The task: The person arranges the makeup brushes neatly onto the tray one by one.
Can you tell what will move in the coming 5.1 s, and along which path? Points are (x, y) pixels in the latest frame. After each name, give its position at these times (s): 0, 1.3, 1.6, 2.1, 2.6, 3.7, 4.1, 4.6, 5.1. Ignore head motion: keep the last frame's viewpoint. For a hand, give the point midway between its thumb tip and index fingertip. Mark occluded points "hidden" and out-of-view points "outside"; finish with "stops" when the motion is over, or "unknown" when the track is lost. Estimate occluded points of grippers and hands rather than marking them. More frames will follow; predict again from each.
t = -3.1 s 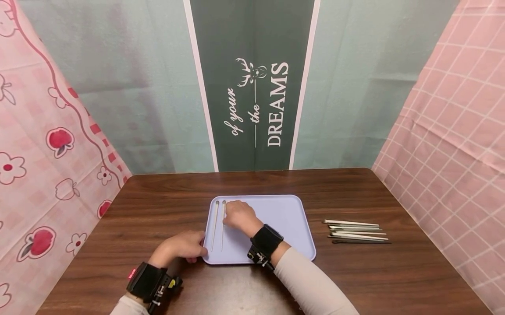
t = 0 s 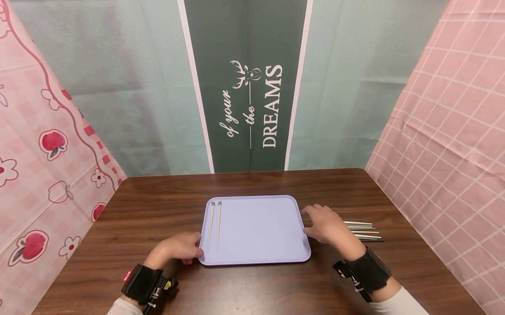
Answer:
black makeup brush: (363, 241) (363, 241) (363, 241) (357, 243) (357, 242) (353, 239) (351, 241) (350, 235) (340, 230)
right hand: (311, 225) (345, 237) (350, 239) (357, 245) (357, 245) (361, 241) (361, 246) (355, 243) (343, 233)

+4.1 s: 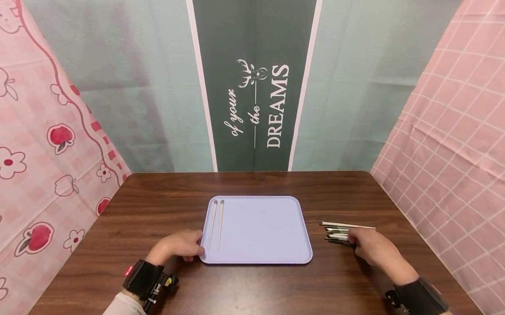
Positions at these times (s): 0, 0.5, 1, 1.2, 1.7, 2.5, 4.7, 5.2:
black makeup brush: (355, 245) (352, 240) (342, 234) (335, 231) (320, 228) (297, 222) (243, 224) (235, 225)
right hand: (365, 251) (358, 246) (346, 237) (339, 234) (323, 228) (303, 223) (248, 222) (240, 222)

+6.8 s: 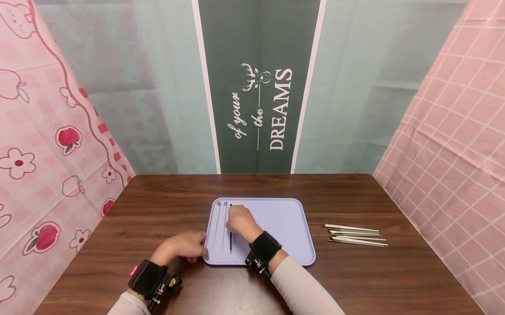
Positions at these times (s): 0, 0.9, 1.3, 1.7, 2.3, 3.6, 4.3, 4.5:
right hand: (236, 226) (237, 226) (239, 224) (248, 223) (260, 223) (304, 228) (329, 235) (335, 236)

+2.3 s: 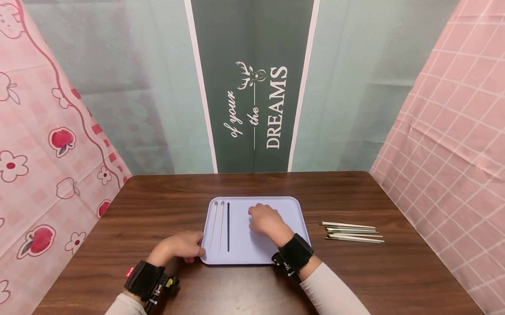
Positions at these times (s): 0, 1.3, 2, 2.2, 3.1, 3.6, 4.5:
right hand: (257, 222) (301, 226) (326, 232) (332, 234) (350, 243) (352, 246) (354, 242)

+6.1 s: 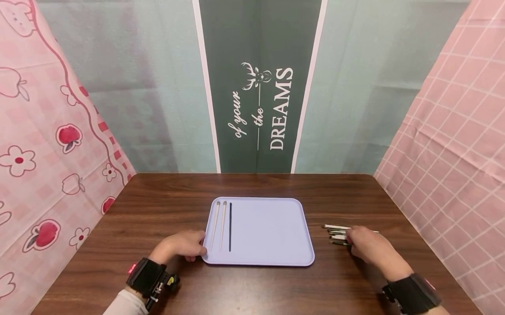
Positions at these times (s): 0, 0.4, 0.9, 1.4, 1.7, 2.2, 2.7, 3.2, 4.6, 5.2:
gray-green makeup brush: (355, 245) (352, 241) (336, 235) (317, 229) (306, 230) (289, 227) (276, 228) (261, 227) (242, 227) (240, 228)
right hand: (361, 249) (361, 244) (341, 236) (320, 231) (309, 227) (293, 223) (281, 221) (267, 221) (248, 222) (245, 223)

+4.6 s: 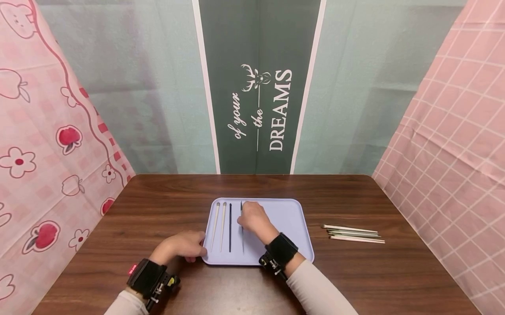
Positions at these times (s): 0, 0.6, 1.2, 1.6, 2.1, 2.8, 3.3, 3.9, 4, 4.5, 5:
right hand: (248, 222) (245, 223) (244, 224) (243, 225) (243, 225) (255, 220) (270, 221) (285, 223) (288, 223) (304, 226) (318, 230)

